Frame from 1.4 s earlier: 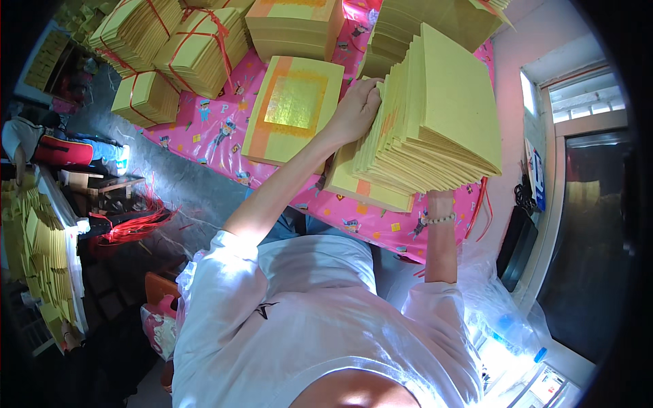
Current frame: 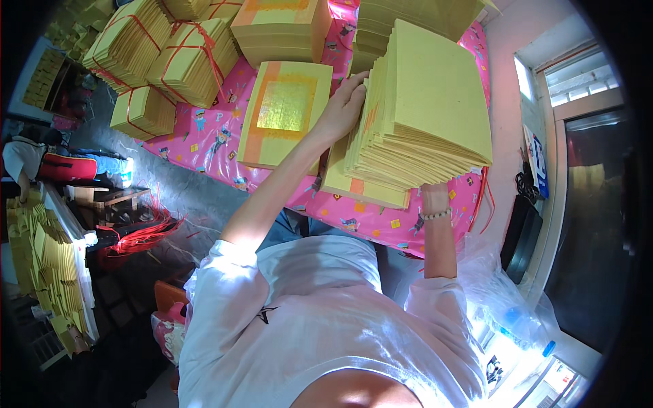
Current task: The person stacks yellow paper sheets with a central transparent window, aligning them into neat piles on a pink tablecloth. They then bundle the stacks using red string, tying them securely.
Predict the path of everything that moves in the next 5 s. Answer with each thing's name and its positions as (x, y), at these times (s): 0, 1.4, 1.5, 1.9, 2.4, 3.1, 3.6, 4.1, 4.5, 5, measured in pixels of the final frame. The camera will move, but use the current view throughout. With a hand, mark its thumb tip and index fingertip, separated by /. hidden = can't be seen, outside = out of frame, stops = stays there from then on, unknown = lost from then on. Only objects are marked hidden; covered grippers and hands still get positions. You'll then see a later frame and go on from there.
stack of folded yellow paper: (420, 110) (425, 109) (424, 111) (424, 111) (424, 111) (424, 111) (424, 111) (424, 111) (409, 115) (384, 104)
red string: hidden hidden hidden (483, 111) (518, 84) (538, 13) (506, 19) (430, 74) (414, 78) (387, 74)
left hand: (362, 85)/(371, 75) (310, 107)/(327, 96) (296, 107)/(315, 97) (285, 112)/(310, 104) (275, 69)/(305, 65) unknown

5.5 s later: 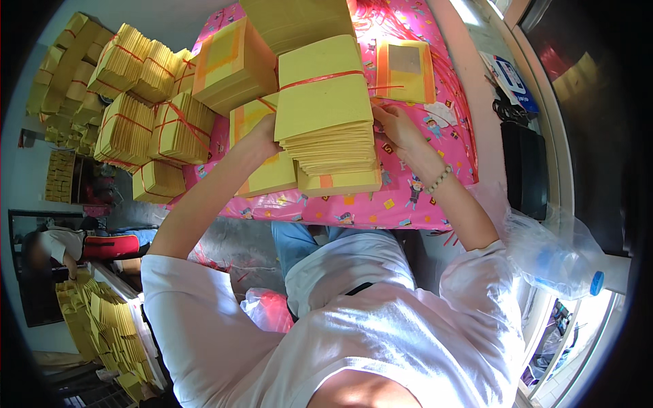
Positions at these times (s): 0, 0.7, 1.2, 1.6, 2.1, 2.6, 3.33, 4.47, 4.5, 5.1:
stack of folded yellow paper: (325, 105) (330, 105) (312, 135) (313, 85) (328, 117) (305, 109) (308, 111) (320, 101) (320, 103) (317, 119)
red string: (321, 78) (326, 80) (318, 167) (228, 48) (254, 89) (262, 97) (249, 36) (292, 73) (296, 72) (287, 65)
left hand: (294, 109)/(305, 115) (302, 106)/(315, 108) (290, 87)/(309, 80) (241, 60)/(251, 58) (256, 104)/(272, 99) (271, 127)/(286, 122) (263, 60)/(269, 64) (278, 30)/(303, 48) (279, 29)/(305, 48) (289, 42)/(309, 57)
right hand: (366, 104)/(360, 115) (370, 101)/(366, 111) (376, 87)/(362, 93) (359, 35)/(346, 38) (368, 56)/(358, 60) (351, 67)/(342, 70) (266, 23)/(266, 23) (363, 65)/(354, 75) (363, 63)/(353, 74) (323, 87)/(317, 63)

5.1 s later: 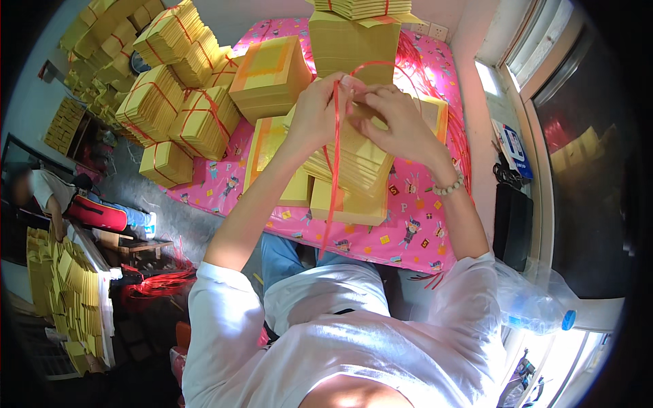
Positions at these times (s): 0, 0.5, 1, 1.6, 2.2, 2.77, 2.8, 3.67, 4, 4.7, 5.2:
stack of folded yellow paper: (352, 148) (354, 143) (354, 143) (349, 142) (347, 142) (349, 142) (349, 142) (342, 143) (342, 143) (342, 138) (364, 135)
red string: (338, 94) (328, 94) (345, 85) (344, 117) (343, 122) (340, 124) (340, 123) (338, 124) (337, 123) (330, 130) (365, 132)
left hand: (350, 76)/(358, 93) (340, 77)/(356, 93) (348, 81)/(353, 100) (336, 122)/(346, 110) (326, 131)/(333, 129) (317, 124)/(325, 126) (317, 124)/(326, 126) (289, 110)/(299, 113) (298, 118)/(305, 122) (280, 91)/(299, 92) (277, 105)/(296, 99)
right hand: (362, 122)/(360, 100) (363, 85)/(362, 68) (360, 74)/(358, 78) (369, 88)/(374, 90) (376, 92)/(378, 96) (426, 157)/(422, 159) (425, 166)/(422, 168) (390, 176)/(389, 181) (392, 173)/(394, 174) (420, 110)/(424, 108) (424, 126)/(428, 126)

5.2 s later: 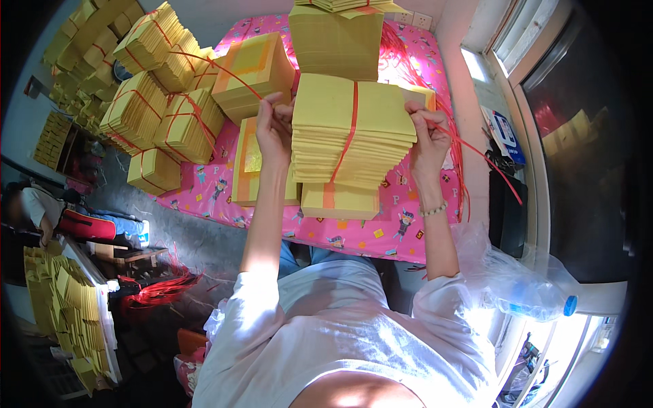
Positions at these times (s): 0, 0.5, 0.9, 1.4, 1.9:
stack of folded yellow paper: (352, 129) (340, 139) stops
red string: (353, 124) (339, 130) (341, 125) (328, 113) (338, 111)
left hand: (261, 103)/(281, 96) (246, 118)/(266, 113) (273, 101)/(290, 99) (302, 112)/(288, 107) (297, 101)/(299, 112)
right hand: (414, 115)/(418, 115) (409, 109)/(410, 106) (341, 106)/(342, 103) (319, 114)/(327, 115) (310, 80)/(306, 79)

